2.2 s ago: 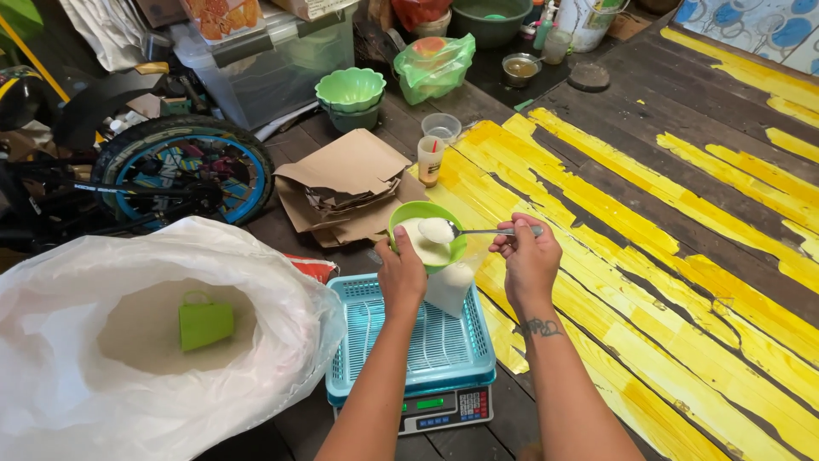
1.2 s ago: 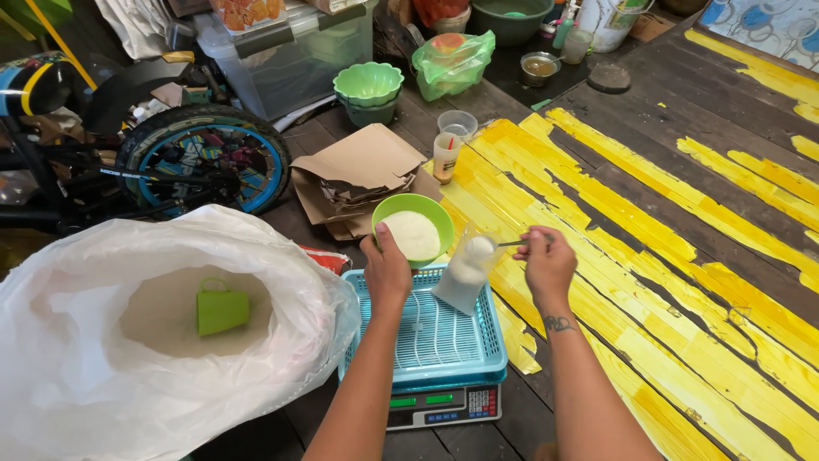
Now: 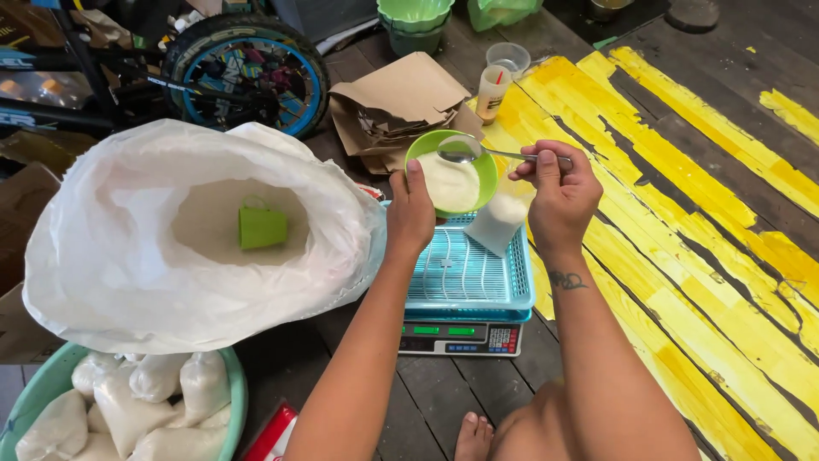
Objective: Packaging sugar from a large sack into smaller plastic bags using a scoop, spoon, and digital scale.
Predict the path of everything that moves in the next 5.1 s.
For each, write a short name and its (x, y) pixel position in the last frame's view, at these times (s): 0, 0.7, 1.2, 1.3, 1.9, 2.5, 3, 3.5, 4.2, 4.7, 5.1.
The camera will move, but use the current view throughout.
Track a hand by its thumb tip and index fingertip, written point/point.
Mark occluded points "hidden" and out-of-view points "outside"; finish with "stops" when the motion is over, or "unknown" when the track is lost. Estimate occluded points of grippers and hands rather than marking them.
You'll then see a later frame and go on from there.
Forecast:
green plastic bowl of sugar: (450, 174) (462, 180) (474, 185) (476, 184) (471, 191) (449, 182) (439, 177) (453, 184) (458, 189) stops
metal spoon: (504, 154) (514, 171) (530, 178) (533, 180) (561, 176) (556, 190) (573, 174) (503, 174) (501, 181) (509, 185) (519, 177)
left hand: (409, 158)/(414, 175) (425, 167)/(426, 183) (438, 171)/(437, 187) (440, 171)/(439, 187) (438, 180)/(435, 193) (412, 170)/(415, 186) (399, 166)/(403, 182) (413, 169)/(417, 184) (417, 172)/(423, 188) stops
right hand: (547, 150)/(537, 143) (556, 163)/(548, 157) (571, 170)/(562, 165) (575, 171)/(566, 165) (608, 173)/(602, 166) (588, 186)/(581, 180) (608, 169)/(596, 165) (540, 169)/(533, 160) (528, 177)/(515, 174) (545, 172)/(536, 164) (566, 169)/(560, 158)

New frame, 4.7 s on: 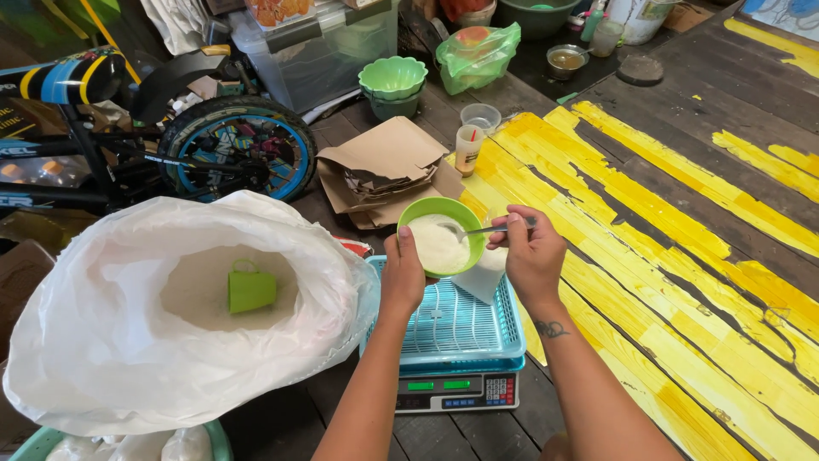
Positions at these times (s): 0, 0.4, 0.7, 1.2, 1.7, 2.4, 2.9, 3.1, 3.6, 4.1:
green plastic bowl of sugar: (440, 237) (442, 236) (444, 235) (451, 233) (465, 232) (439, 229) (433, 227) (435, 228) (438, 228) (453, 223)
metal spoon: (484, 230) (493, 223) (496, 223) (507, 222) (530, 221) (533, 230) (542, 203) (503, 210) (480, 221) (503, 217)
left hand: (399, 224)/(407, 238) (402, 224)/(410, 237) (403, 223)/(412, 238) (415, 221)/(419, 235) (433, 220)/(433, 235) (406, 219)/(408, 234) (397, 215)/(401, 230) (399, 216)/(403, 230) (400, 216)/(407, 231) (417, 210)/(420, 227)
right hand: (515, 217)/(506, 210) (534, 213)/(528, 204) (538, 213)/(530, 204) (550, 214)/(544, 207) (570, 214)/(567, 208) (563, 223)/(557, 218) (581, 200)/(575, 192) (542, 204)/(538, 198) (508, 209)/(501, 205) (545, 208)/(538, 203)

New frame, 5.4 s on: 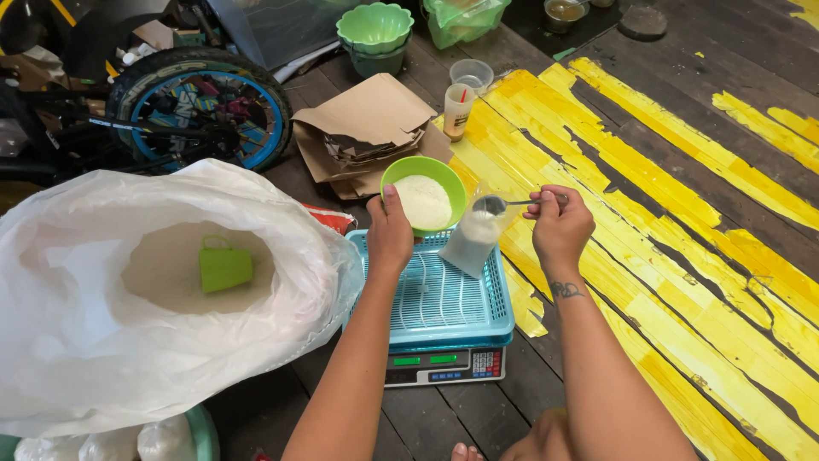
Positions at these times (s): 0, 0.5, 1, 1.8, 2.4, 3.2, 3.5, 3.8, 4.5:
green plastic bowl of sugar: (424, 196) (419, 199) (423, 198) (409, 212) (404, 208) stops
metal spoon: (520, 202) (530, 178) (471, 190) (524, 198) (527, 206) stops
left hand: (384, 185)/(388, 200) (378, 186)/(384, 201) (383, 185)/(390, 201) (368, 200)/(377, 214) (362, 196)/(372, 209) stops
right hand: (549, 195)/(543, 189) (585, 174)/(583, 168) (511, 179)/(503, 174) (553, 187)/(547, 183) (560, 196)/(556, 193) (567, 191)/(563, 187) stops

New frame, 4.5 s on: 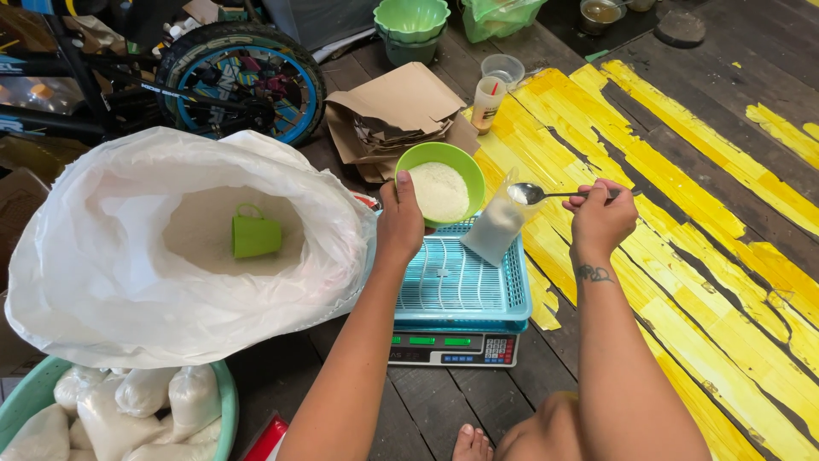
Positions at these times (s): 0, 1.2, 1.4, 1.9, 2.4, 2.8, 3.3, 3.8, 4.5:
green plastic bowl of sugar: (439, 184) (427, 216) (397, 259) (318, 396) (299, 365) (286, 369) (270, 364) stops
metal spoon: (562, 195) (479, 195) (405, 244) (327, 368) (301, 343) (285, 355) (268, 349) stops
small clear plastic bag of sugar: (499, 223) (499, 223) (499, 223) (499, 223) (499, 223) (499, 223) (490, 224) (488, 227) (408, 337)
left hand: (399, 169)/(403, 186) (382, 203)/(394, 217) (350, 238)/(365, 243) (276, 399)/(295, 384) (275, 376)/(284, 376) (263, 377)/(268, 378) (291, 398)/(297, 408) (268, 457)/(270, 438) (288, 406)/(273, 352)
right hand: (601, 188)/(599, 183) (520, 179)/(513, 176) (449, 233)/(438, 231) (344, 312)/(361, 258) (393, 324)/(390, 284) (541, 220)/(544, 179) (525, 215)/(532, 186) (532, 194)/(527, 197) (471, 304)/(440, 293)

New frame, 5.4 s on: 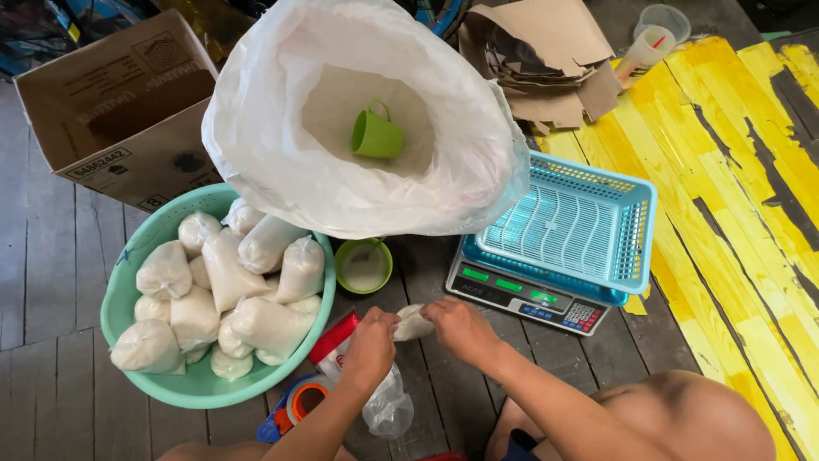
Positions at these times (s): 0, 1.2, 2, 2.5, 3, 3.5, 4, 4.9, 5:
left hand: (384, 331)/(397, 320) (384, 325)/(390, 303) (387, 307)/(388, 307) (386, 307)/(389, 308) (390, 307)/(395, 308) (391, 318)/(396, 308) (390, 311)/(396, 305) (384, 304)/(391, 306) (384, 304)/(391, 306)
right hand: (436, 321)/(426, 315) (429, 333)/(404, 289) (424, 306)/(414, 299) (423, 311)/(419, 309) (421, 329)/(409, 290) (418, 315)/(411, 307) (420, 304)/(416, 306) (421, 296)/(420, 300) (421, 296)/(419, 301)

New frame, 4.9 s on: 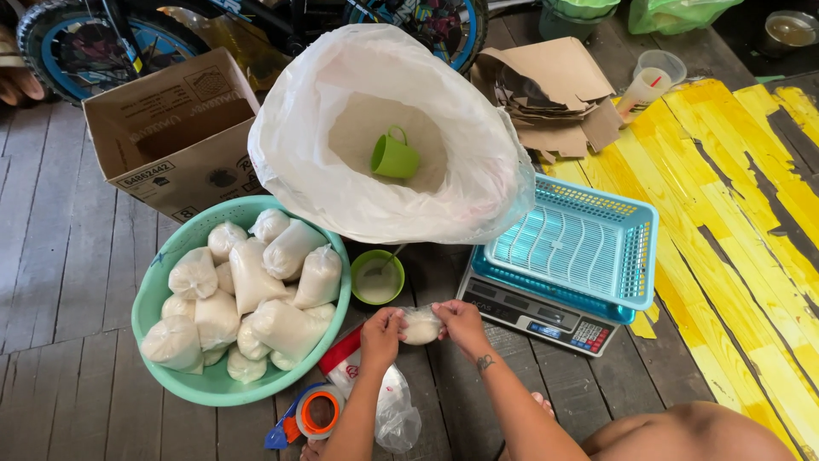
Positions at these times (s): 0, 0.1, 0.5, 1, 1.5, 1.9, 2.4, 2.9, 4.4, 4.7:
left hand: (398, 312)/(405, 315) (398, 313)/(405, 316) (400, 310)/(406, 315) (395, 307)/(398, 312) (392, 314)/(387, 308) (388, 333)/(413, 315) (386, 328)/(407, 317) (391, 329)/(405, 316) (401, 325)/(398, 328) (396, 326)/(401, 319)
right hand: (434, 307)/(433, 311) (434, 307)/(432, 313) (431, 312)/(429, 311) (433, 307)/(430, 312) (441, 315)/(439, 309) (440, 315)/(436, 309) (458, 310)/(432, 296) (442, 324)/(428, 325) (435, 327)/(429, 325) (431, 327)/(426, 324)

